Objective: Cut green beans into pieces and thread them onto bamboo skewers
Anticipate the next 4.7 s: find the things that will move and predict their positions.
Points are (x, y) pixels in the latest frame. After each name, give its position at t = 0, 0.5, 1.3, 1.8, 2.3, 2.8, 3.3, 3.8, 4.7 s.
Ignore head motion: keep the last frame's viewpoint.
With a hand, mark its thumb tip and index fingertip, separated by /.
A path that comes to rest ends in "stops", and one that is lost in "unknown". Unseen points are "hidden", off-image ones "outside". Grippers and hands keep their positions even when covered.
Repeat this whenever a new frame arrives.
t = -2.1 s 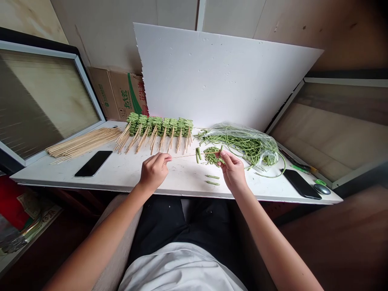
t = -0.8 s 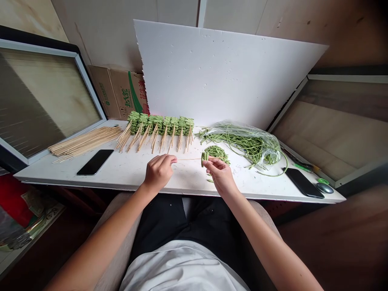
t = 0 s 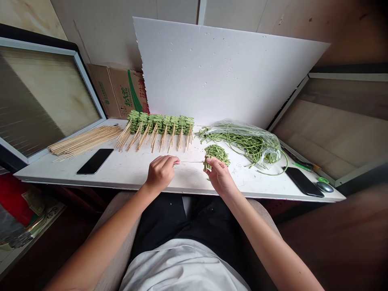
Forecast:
bamboo skewer with bean pieces: (193, 162) (193, 161) (191, 157) (191, 158) (192, 160) (192, 160) (192, 160) (184, 151) (188, 152)
short green bean piece: (209, 162) (208, 162) (208, 155) (208, 155) (208, 160) (208, 160) (207, 160) (197, 149) (202, 150)
short green bean piece: (212, 174) (212, 174) (212, 174) (212, 174) (212, 174) (212, 174) (212, 174) (212, 174) (232, 146)
left hand: (168, 161)/(179, 164) (168, 161)/(178, 163) (167, 158)/(175, 160) (167, 158)/(175, 160) (166, 160)/(176, 162) (167, 160)/(177, 162) (168, 160)/(177, 162) (161, 154)/(167, 155) (165, 154)/(170, 156)
right hand: (207, 159)/(209, 163) (208, 159)/(209, 163) (205, 161)/(205, 164) (204, 161)/(203, 164) (204, 160)/(206, 162) (205, 160)/(208, 163) (204, 160)/(206, 161) (216, 170)/(214, 170) (233, 148)/(228, 149)

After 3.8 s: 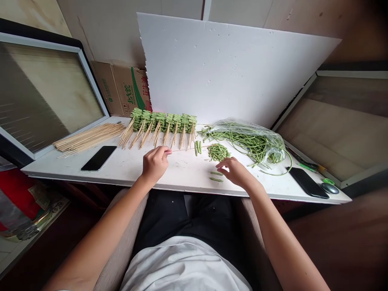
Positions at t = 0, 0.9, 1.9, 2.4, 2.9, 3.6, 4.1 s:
short green bean piece: (201, 147) (206, 148) (207, 151) (208, 150) (208, 152) stops
short green bean piece: (216, 173) (235, 145) (230, 147) (229, 146) (228, 147) (225, 148) (224, 152)
left hand: (164, 152)/(170, 152) (168, 152)/(173, 154) (169, 153)/(175, 155) (168, 154)/(176, 156) (167, 156)/(175, 158) (166, 158)/(176, 157) (168, 159)/(178, 159)
right hand: (219, 169)/(216, 169) (237, 147)/(232, 148) (232, 148)/(228, 150) (229, 148)/(229, 150) (227, 148)/(227, 153) (225, 150)/(225, 153) (222, 153)/(220, 155)

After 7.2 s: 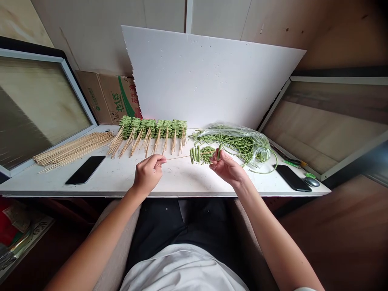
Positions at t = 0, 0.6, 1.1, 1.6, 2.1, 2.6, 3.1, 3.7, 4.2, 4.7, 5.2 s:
short green bean piece: (196, 154) (196, 155) (196, 155) (196, 155) (197, 156) (197, 156) (198, 155) (197, 156) (200, 160) (197, 156) (184, 156)
short green bean piece: (199, 154) (198, 155) (199, 154) (199, 155) (200, 155) (200, 155) (201, 154) (200, 155) (202, 159) (199, 155) (186, 155)
short green bean piece: (219, 150) (218, 151) (217, 151) (216, 151) (216, 151) (215, 152) (216, 150) (211, 154) (204, 158) (201, 155) (188, 155)
right hand: (220, 150)/(215, 154) (220, 152)/(218, 154) (219, 152)/(217, 154) (217, 151)/(217, 153) (216, 152)/(217, 156) (214, 153)/(216, 156) (217, 151)/(217, 152) (210, 156)/(212, 158) (204, 160)/(206, 162) (199, 162)/(201, 158) (200, 162)/(201, 159)

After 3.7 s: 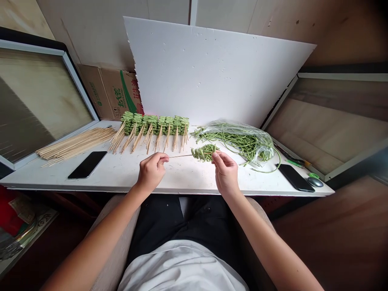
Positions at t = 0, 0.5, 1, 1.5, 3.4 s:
short green bean piece: (199, 154) (202, 157) (199, 154) (186, 153) hidden
short green bean piece: (202, 153) (204, 156) (201, 153) (188, 152) hidden
short green bean piece: (214, 151) (207, 156) (203, 152) (189, 152) hidden
right hand: (213, 153)/(214, 155) (206, 157)/(208, 159) (201, 159)/(203, 155) (202, 160)/(203, 156) (248, 129)/(245, 123)

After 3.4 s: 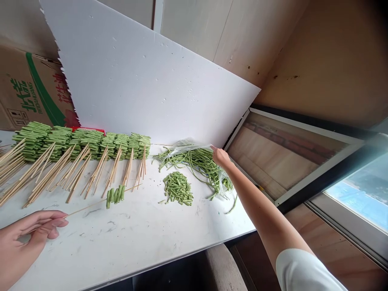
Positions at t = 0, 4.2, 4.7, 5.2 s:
bamboo skewer with bean pieces: hidden hidden (85, 219) (56, 235)
short green bean piece: hidden hidden (107, 215) (78, 228)
short green bean piece: hidden hidden (110, 214) (83, 226)
short green bean piece: hidden hidden (114, 213) (88, 223)
long green bean: hidden (241, 105) (240, 75) (187, 115)
right hand: (214, 154)/(211, 146) (245, 94)/(242, 98) (239, 62)/(235, 71) (185, 118)/(187, 121)

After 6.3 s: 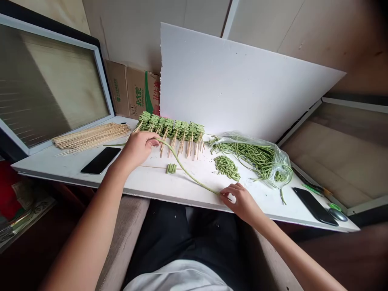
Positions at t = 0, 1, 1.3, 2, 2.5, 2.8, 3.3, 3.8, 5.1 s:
long green bean: (181, 165) (181, 181) (187, 187) (186, 188) (184, 186) (185, 186) (185, 185) (183, 184) (180, 191)
left hand: (155, 141)/(162, 141) (229, 185)/(225, 173) (242, 188)/(238, 194) (238, 194)/(233, 195) (233, 194)/(229, 193) (231, 195)/(226, 201) (230, 195)/(211, 203) (229, 197)/(218, 204) (212, 172)/(209, 178)
right hand: (221, 195)/(219, 196) (237, 181)/(238, 180) (242, 184)/(238, 182) (241, 188)/(237, 188) (231, 185)/(230, 188) (236, 186)/(232, 193) (228, 187)/(227, 191) (225, 188)/(224, 192) (225, 167)/(224, 172)

